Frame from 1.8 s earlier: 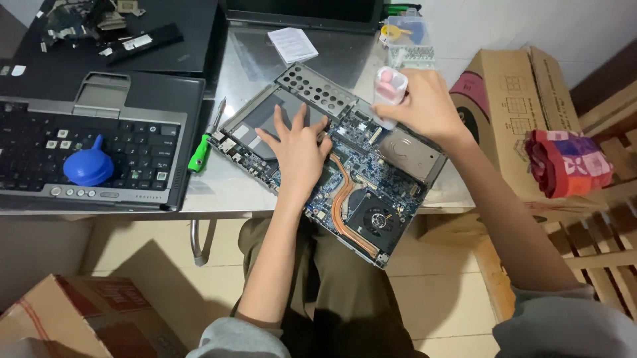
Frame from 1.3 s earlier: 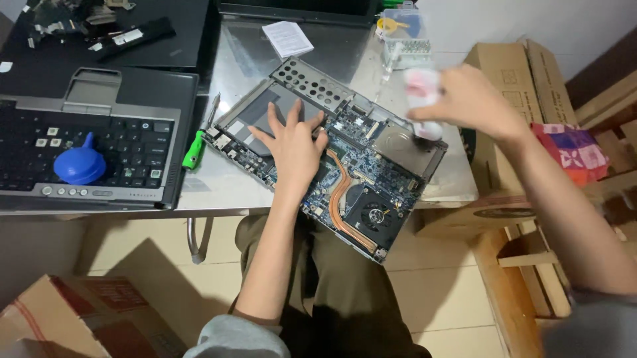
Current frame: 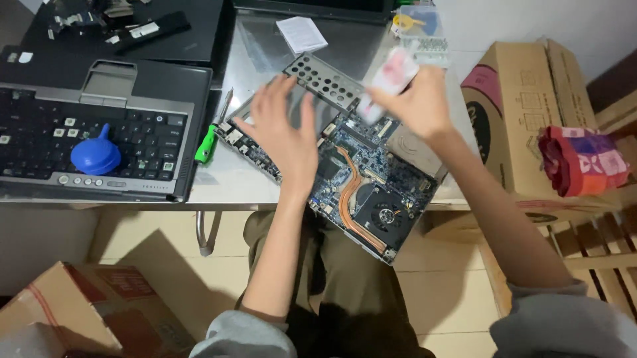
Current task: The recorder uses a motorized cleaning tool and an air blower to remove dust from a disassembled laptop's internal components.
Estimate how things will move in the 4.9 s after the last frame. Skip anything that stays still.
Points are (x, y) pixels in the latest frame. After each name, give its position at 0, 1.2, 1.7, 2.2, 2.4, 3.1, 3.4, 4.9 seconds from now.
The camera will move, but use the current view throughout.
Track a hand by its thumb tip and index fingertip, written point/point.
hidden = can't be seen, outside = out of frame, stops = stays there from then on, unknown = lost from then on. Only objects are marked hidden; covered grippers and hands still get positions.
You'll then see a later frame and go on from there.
white and pink handheld cleaning tool: (389, 83) (379, 97) (383, 117) (407, 145) (411, 129) (456, 180) (471, 167) (388, 141)
left hand: (311, 96)/(299, 81) (269, 98)/(270, 114) (263, 105)/(275, 127) (262, 106)/(275, 119) (262, 107)/(274, 120) (265, 114)/(278, 116) (266, 115)/(281, 117) (273, 107)/(288, 122)
right hand: (368, 91)/(387, 83) (351, 107)/(365, 99) (360, 132)/(367, 117) (385, 158)/(403, 149) (381, 145)/(410, 137) (431, 195)/(435, 170) (443, 181)/(450, 165) (368, 146)/(389, 137)

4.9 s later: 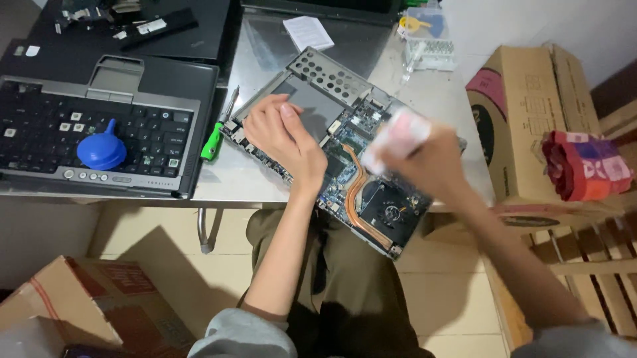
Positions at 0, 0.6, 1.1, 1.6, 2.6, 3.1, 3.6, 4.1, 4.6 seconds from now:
white and pink handheld cleaning tool: (396, 139) (374, 107) (344, 110) (360, 105) (360, 125) (340, 182) (373, 180) (293, 127) (255, 106)
left hand: (284, 102)/(298, 118) (281, 101)/(299, 119) (279, 102)/(298, 116) (255, 105)/(274, 120) (286, 171)/(255, 128) (285, 171)/(253, 127) (286, 173)/(253, 129) (286, 177)/(245, 124) (288, 174)/(227, 125)
right hand: (375, 145)/(397, 136) (352, 110)/(372, 107) (324, 118)/(346, 111) (330, 119)/(352, 110) (326, 134)/(347, 127) (326, 186)/(327, 169) (348, 202)/(357, 188) (272, 143)/(293, 130) (238, 124)/(252, 111)

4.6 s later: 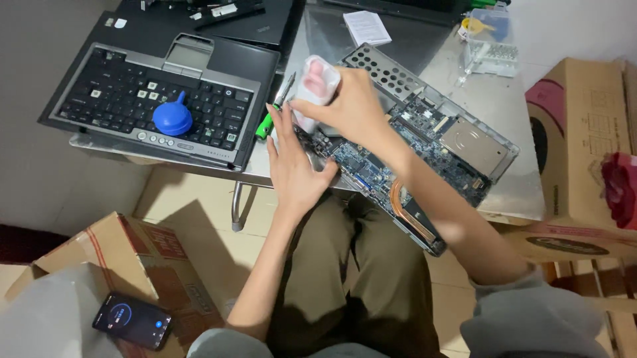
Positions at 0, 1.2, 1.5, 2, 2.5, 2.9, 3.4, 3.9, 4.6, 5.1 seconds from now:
white and pink handheld cleaning tool: (315, 89) (474, 168) (470, 196) (522, 196) (474, 247) (483, 204) (539, 146) (450, 61) (557, 118) (437, 91)
left hand: (332, 160)/(283, 107) (327, 165)/(286, 104) (327, 164)/(287, 104) (328, 166)/(288, 104) (329, 167)/(290, 105) (329, 166)/(290, 105) (331, 159)/(293, 108) stops
right hand: (296, 106)/(310, 95) (438, 177)/(452, 160) (438, 196)/(450, 173) (485, 207)/(494, 185) (442, 260)/(446, 230) (457, 212)/(466, 193) (524, 144)/(538, 134) (443, 69)/(460, 60) (527, 131)/(541, 114) (423, 98)/(433, 90)

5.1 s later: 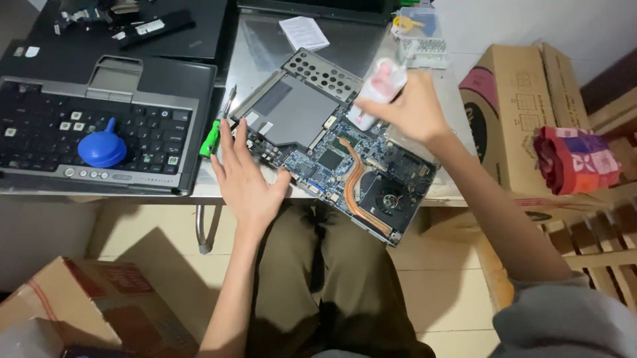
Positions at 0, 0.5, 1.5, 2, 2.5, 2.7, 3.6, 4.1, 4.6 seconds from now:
white and pink handheld cleaning tool: (377, 92) (358, 72) (398, 66) (413, 73) (347, 75) (342, 73) (316, 102) (330, 136) (382, 127)
left hand: (285, 170)/(242, 123) (285, 171)/(243, 124) (285, 170)/(242, 123) (284, 174)/(250, 120) (285, 172)/(254, 124) stops
right hand: (366, 100)/(374, 91) (344, 86)/(350, 77) (384, 78)/(393, 70) (391, 88)/(411, 85) (338, 87)/(349, 77) (332, 82)/(342, 76) (306, 118)/(316, 103) (314, 150)/(322, 138) (366, 136)/(377, 125)

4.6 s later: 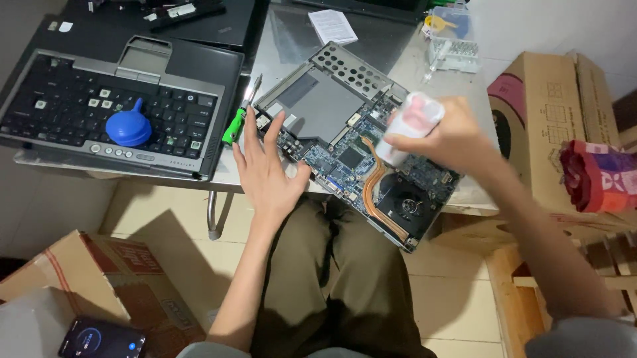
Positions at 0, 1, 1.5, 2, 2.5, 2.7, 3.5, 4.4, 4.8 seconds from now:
white and pink handheld cleaning tool: (410, 126) (442, 112) (471, 152) (444, 162) (434, 165) (429, 185) (441, 191) (375, 165) (389, 163)
left hand: (305, 165)/(283, 112) (305, 166)/(283, 112) (306, 165)/(279, 113) (306, 167)/(283, 112) (303, 167)/(281, 114) (304, 167)/(281, 113) (336, 164)/(332, 131) (437, 236)/(437, 180) (439, 230)/(441, 177)
right hand: (393, 135)/(404, 124) (416, 126)/(431, 126) (449, 164)/(458, 153) (413, 179)/(431, 159) (418, 183)/(422, 161) (411, 203)/(414, 179) (423, 207)/(426, 180) (403, 147)/(408, 147) (392, 148)/(415, 145)

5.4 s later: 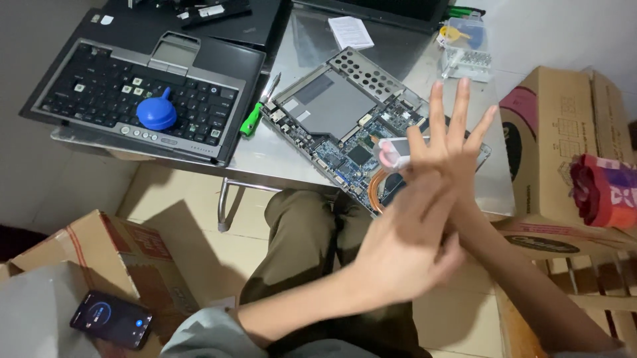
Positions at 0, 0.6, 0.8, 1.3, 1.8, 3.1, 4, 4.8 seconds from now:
white and pink handheld cleaning tool: (395, 152) (402, 141) (372, 158) (297, 98) (253, 76) (293, 81) (313, 128) (338, 117)
left hand: (451, 230)/(452, 186) (408, 192)/(375, 147) (405, 171)/(375, 137) (308, 111)/(287, 109) (276, 95)/(267, 83) (304, 105)/(297, 95) (327, 140)/(317, 125) (349, 138)/(337, 133)
right hand: (415, 135)/(420, 137) (385, 140)/(406, 120) (358, 149)/(380, 135) (439, 223)/(415, 219) (433, 223)/(401, 214) (427, 223)/(396, 217) stops

